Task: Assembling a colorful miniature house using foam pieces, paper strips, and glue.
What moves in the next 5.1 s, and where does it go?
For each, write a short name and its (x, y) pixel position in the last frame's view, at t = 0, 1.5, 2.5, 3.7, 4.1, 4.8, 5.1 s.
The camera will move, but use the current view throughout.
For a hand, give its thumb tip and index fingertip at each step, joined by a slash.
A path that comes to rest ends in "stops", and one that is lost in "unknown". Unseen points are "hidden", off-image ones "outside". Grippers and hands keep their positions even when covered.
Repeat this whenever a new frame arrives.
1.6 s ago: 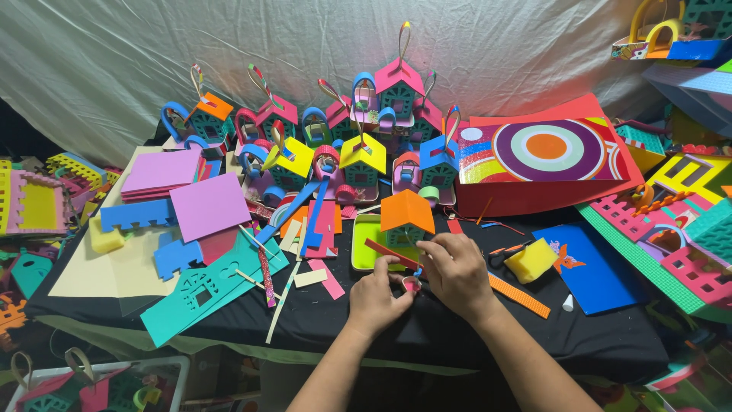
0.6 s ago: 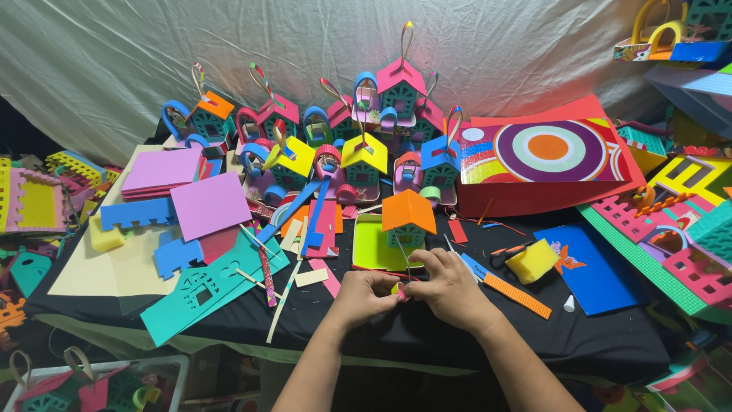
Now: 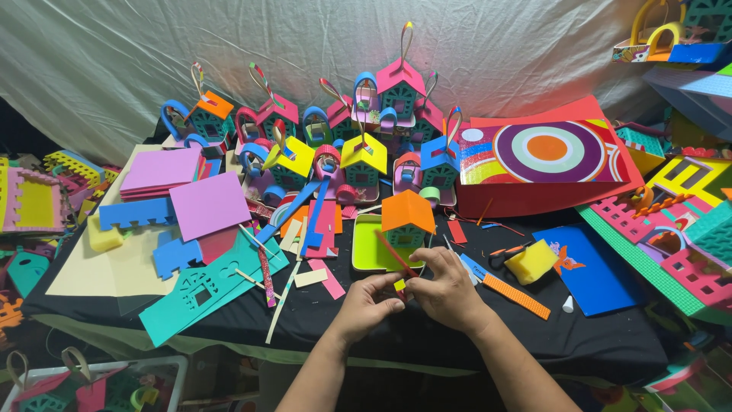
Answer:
long red foam strip: (405, 264) (397, 265) (396, 270) (416, 278) (394, 260) (407, 260) (406, 259)
small pink foam swing seat: (400, 286) (397, 283) (398, 285) (398, 275) (414, 276) (425, 278) (426, 278)
thin light blue stick: (426, 257) hidden hidden (406, 241) hidden hidden hidden
left hand: (404, 304)/(410, 273) (400, 290)/(408, 273) (400, 293)/(410, 277) (403, 281)/(400, 269) (378, 283)/(366, 275) (399, 263)/(400, 269) (401, 262)/(401, 266)
right hand: (405, 282)/(412, 290) (400, 287)/(407, 289) (403, 283)/(407, 294) (415, 274)/(420, 251) (422, 270)/(417, 250) (426, 270)/(423, 252) (427, 267)/(424, 247)

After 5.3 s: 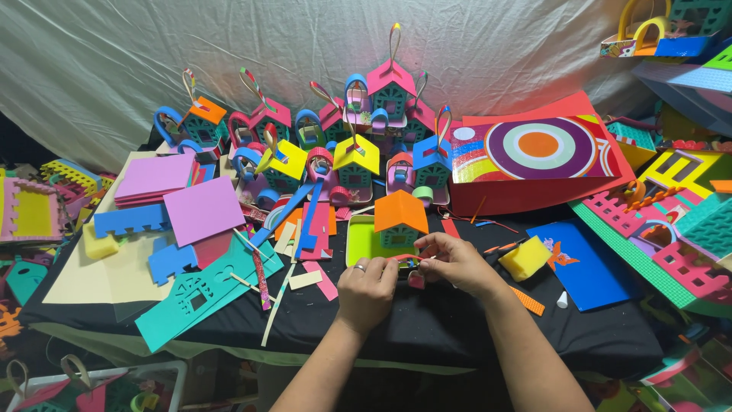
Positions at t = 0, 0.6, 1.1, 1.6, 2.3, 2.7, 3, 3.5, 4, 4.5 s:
left hand: (391, 261)/(392, 267) (398, 276)/(394, 282) (396, 276)/(391, 277) (411, 270)/(407, 264) (415, 261)/(406, 254) (403, 267)/(404, 263) (405, 290)/(400, 276) (403, 292)/(402, 281) (405, 270)/(400, 279) (415, 276)/(394, 286)
right hand: (418, 265)/(415, 247) (420, 265)/(416, 246) (407, 273)/(399, 259) (419, 268)/(412, 233) (409, 281)/(410, 282) (413, 279)/(413, 281) (415, 277)/(415, 282) (415, 281)/(415, 283) (414, 284)/(417, 286) (422, 288)/(425, 283)

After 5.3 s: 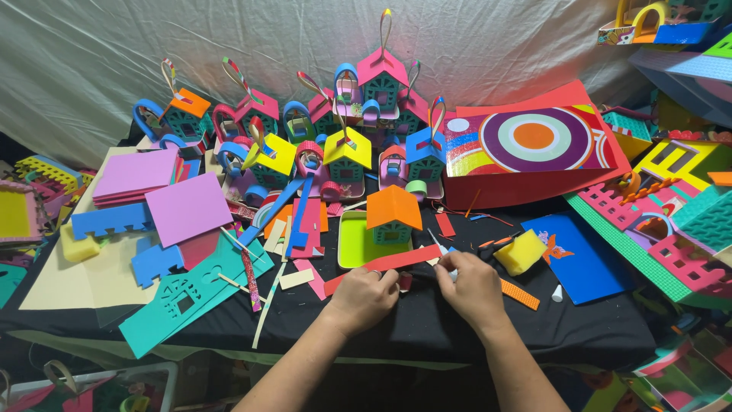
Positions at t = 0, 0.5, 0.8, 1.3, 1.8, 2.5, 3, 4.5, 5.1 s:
white glue bottle: (451, 270) (451, 250) (475, 271) (441, 294) (427, 302) (424, 302) (423, 302) (422, 302) (435, 299)
left hand: (391, 284)/(388, 291) (389, 287)/(385, 293) (388, 288)/(389, 291) (393, 285)/(385, 297) (393, 284)/(385, 294) (392, 285)/(385, 297) (393, 285)/(385, 296) (389, 288)/(388, 292) (389, 294)/(401, 273)
right hand: (438, 269)/(442, 268) (451, 258)/(452, 241) (463, 275)/(476, 253) (432, 298)/(441, 278) (419, 305)/(423, 286) (418, 306)/(421, 285) (417, 306)/(421, 286) (416, 305)/(419, 286) (428, 304)/(433, 283)

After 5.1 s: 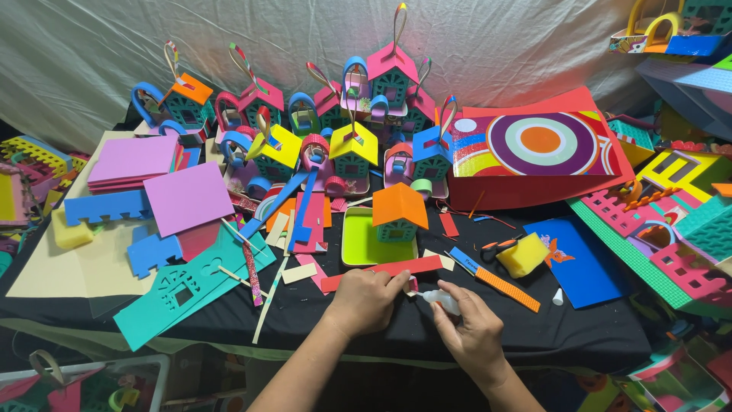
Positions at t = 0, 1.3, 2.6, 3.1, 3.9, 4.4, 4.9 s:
white glue bottle: (443, 301) (468, 298) (479, 282) (471, 279) (477, 281) stops
thin light blue stick: hidden hidden hidden (360, 305) (360, 305) (370, 302) (381, 298)
left hand: (392, 294)/(404, 273) (404, 278)/(388, 292) (404, 277)/(405, 279) (404, 275)/(405, 277) (400, 276)/(406, 272) (401, 281)/(403, 273) (401, 276)/(400, 271)
right hand: (434, 305)/(440, 285) (458, 301)/(466, 284) (418, 278)/(414, 270) (462, 290)/(467, 267) (360, 311)/(383, 309) (373, 305)/(375, 304) (372, 301)/(376, 303)

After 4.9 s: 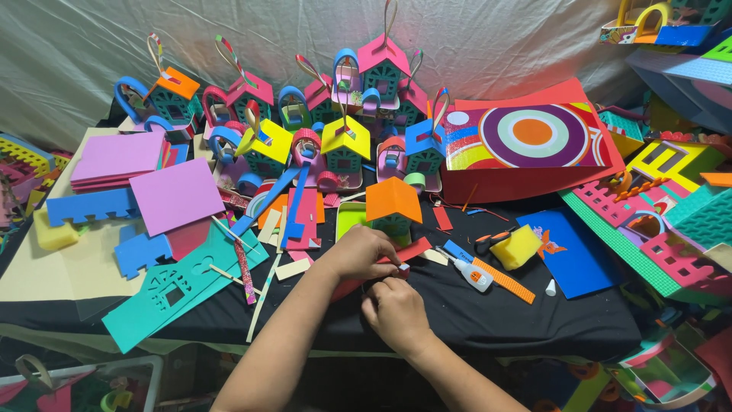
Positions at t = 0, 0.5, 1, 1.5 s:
thin light blue stick: (378, 294) (389, 290) (391, 285) (397, 284)
right hand: (369, 297)/(373, 299) (399, 298)/(404, 303) (402, 288)/(404, 289) (410, 285)/(409, 285)

